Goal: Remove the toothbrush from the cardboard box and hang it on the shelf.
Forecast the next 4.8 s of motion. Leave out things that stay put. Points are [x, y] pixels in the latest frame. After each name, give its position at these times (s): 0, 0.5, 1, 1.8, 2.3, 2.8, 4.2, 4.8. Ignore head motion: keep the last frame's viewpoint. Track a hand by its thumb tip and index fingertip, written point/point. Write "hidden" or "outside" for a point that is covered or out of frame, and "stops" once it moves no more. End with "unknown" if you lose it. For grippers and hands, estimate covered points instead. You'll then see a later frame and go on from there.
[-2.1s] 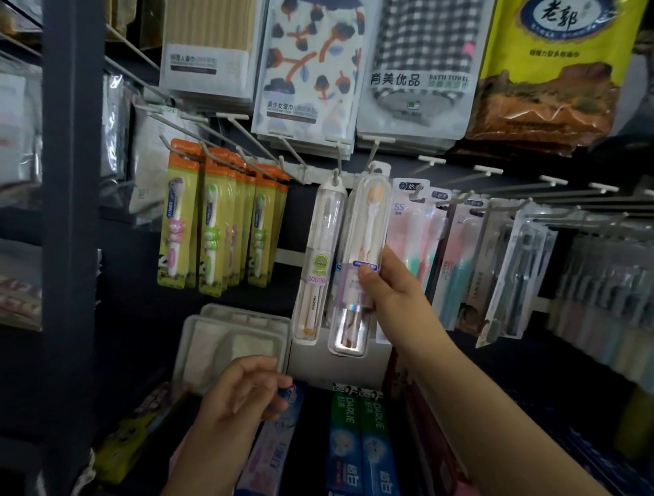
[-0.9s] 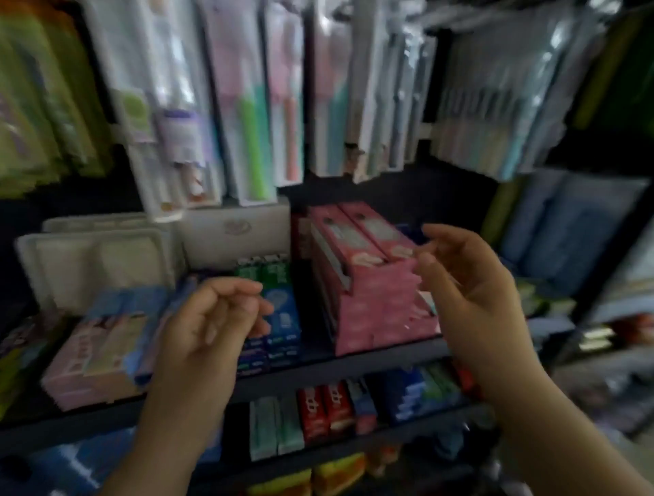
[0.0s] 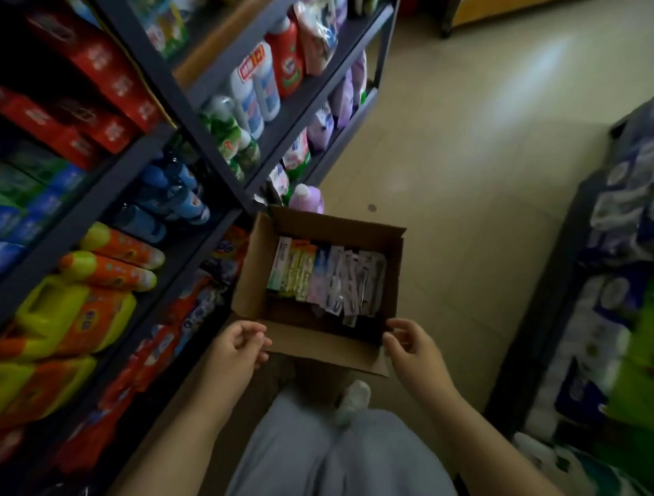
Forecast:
pink pack with purple toothbrush: [350, 284] [350, 284] [350, 284] [325, 279] [302, 274] [309, 275] [304, 268] [301, 269]
pink pack with blue toothbrush: [334, 278] [334, 278] [334, 278] [334, 278] [334, 278] [327, 281] [315, 278] [313, 279]
left hand: [259, 334]/[267, 330] [298, 284]/[302, 282] [317, 287]/[322, 285] [325, 275]/[327, 277] [304, 271]/[306, 270] [309, 276]/[312, 272] [314, 276]/[312, 263] [311, 276]/[311, 266]
right hand: [384, 331]/[384, 319] [350, 307]/[356, 302] [344, 292]/[356, 283] [320, 291]/[324, 287] [326, 285]/[336, 277] [328, 285]/[337, 289] [314, 281]/[318, 280] [329, 293]/[349, 278]

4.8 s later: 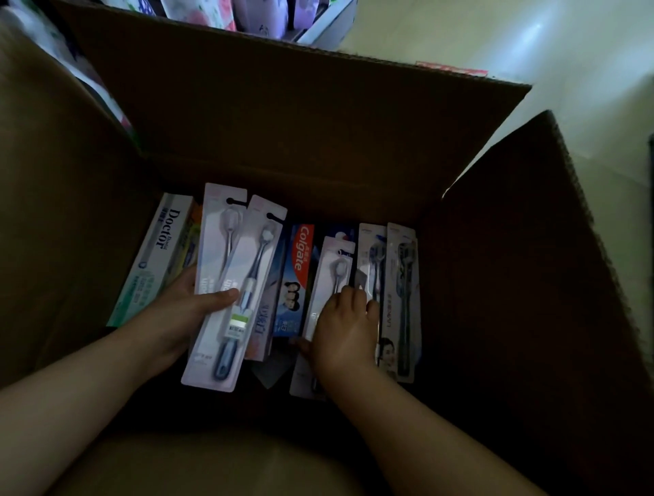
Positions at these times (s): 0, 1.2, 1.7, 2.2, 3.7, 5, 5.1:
pink pack with purple toothbrush: [215, 276] [216, 268] [224, 240] [213, 235] [219, 271] [215, 262] [215, 262]
pink pack with blue toothbrush: [239, 295] [232, 286] [242, 265] [242, 258] hidden hidden hidden
pink pack with blue toothbrush: [325, 307] [317, 295] [279, 259] [290, 251] [252, 274] [244, 263] [244, 260]
white LMK pack with gray-green toothbrush: [403, 302] [403, 302] [403, 302] [403, 302] [403, 302] [325, 292] [318, 293]
left hand: [240, 291]/[240, 263] [241, 284]/[232, 255] [256, 277]/[257, 247] [251, 275]/[261, 248] [269, 316]/[257, 268] [259, 291]/[244, 254] [254, 284]/[243, 256]
right hand: [293, 333]/[339, 292] [307, 268]/[311, 253] [250, 266]/[267, 235] [280, 244]/[294, 230] [340, 298]/[350, 303] [362, 232]/[366, 215] [312, 236]/[313, 242]

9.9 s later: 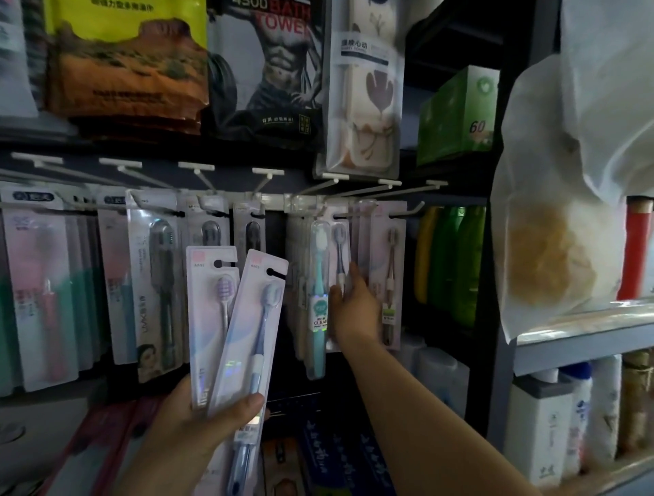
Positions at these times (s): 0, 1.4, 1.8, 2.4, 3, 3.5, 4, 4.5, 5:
pink pack with purple toothbrush: [208, 348] hidden [219, 384] [235, 381] [374, 334] [350, 292] [348, 279] [349, 299] hidden
pink pack with blue toothbrush: [243, 373] [353, 278] [347, 277] [337, 280] [337, 280] hidden hidden hidden hidden
right hand: [337, 283]/[354, 262] [352, 267]/[353, 259] [352, 273]/[360, 264] [362, 297]/[365, 284] [378, 319]/[374, 307] [350, 268]/[345, 266] [354, 284]/[355, 285] [482, 470]/[478, 439] unknown

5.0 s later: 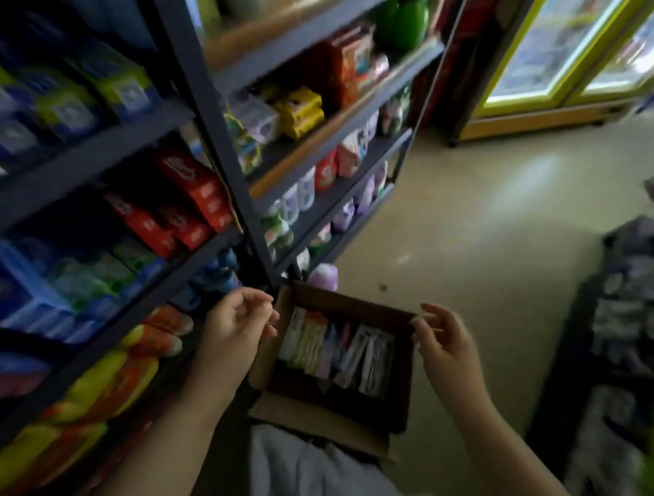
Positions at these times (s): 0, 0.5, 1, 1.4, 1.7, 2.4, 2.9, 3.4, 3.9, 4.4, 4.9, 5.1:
white LMK pack with gray-green toothbrush: [353, 356] [353, 356] [353, 356] [356, 356] [356, 356] [343, 344] [352, 305] [339, 284] [275, 253] [123, 273] outside hidden
white LMK pack with blue toothbrush: [370, 363] [370, 363] [370, 363] [372, 356] [371, 360] [365, 357] [381, 311] [380, 284] [340, 268] [242, 267] outside outside
white LMK pack with gray toothbrush: [383, 365] [383, 365] [383, 365] [376, 359] [374, 364] [363, 363] [387, 320] [414, 311] [402, 303] [291, 267] outside outside
left hand: [266, 304]/[272, 307] [321, 373]/[325, 372] [340, 364]/[340, 356] [350, 368]/[343, 353] [344, 366]/[343, 364] [335, 358]/[340, 349] [349, 327]/[351, 306] [373, 331]/[353, 278] [313, 320]/[307, 281] [249, 343]/[242, 309] outside/[11, 292] outside
right hand: [415, 323]/[415, 309] [381, 398]/[386, 390] [364, 372]/[380, 364] [364, 373]/[380, 370] [363, 377]/[366, 373] [355, 365]/[354, 364] [390, 309]/[371, 316] [389, 296]/[382, 288] [384, 279]/[357, 267] [283, 253]/[276, 243] outside/[38, 228] outside

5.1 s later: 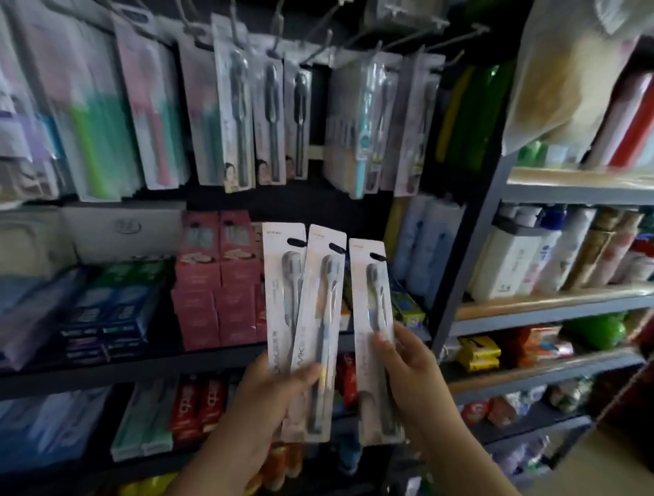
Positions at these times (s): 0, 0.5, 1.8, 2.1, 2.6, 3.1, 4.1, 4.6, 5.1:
white LMK pack with gray-green toothbrush: [283, 317] [200, 178] [200, 151] [204, 152] [212, 163] [209, 164] [208, 167] [225, 173] [279, 182]
white LMK pack with blue toothbrush: [317, 332] [221, 189] [223, 158] [231, 163] [300, 158] [306, 121] [305, 121] [290, 109] [290, 109]
white LMK pack with gray toothbrush: [375, 340] [306, 187] [302, 127] [288, 111] [288, 111] hidden hidden hidden hidden
left hand: [324, 358]/[308, 343] [243, 212]/[240, 201] [235, 192]/[233, 176] [244, 193]/[239, 179] [231, 179]/[239, 185] [226, 182]/[239, 191] [221, 179]/[226, 170] [238, 184]/[238, 170] [272, 201]/[274, 195]
right hand: [374, 329]/[365, 322] [311, 184]/[315, 174] [303, 152]/[316, 134] [279, 161]/[274, 167] [299, 150]/[303, 142] [312, 114]/[326, 97] [305, 125]/[319, 116] [274, 167]/[273, 157] [283, 174]/[277, 162]

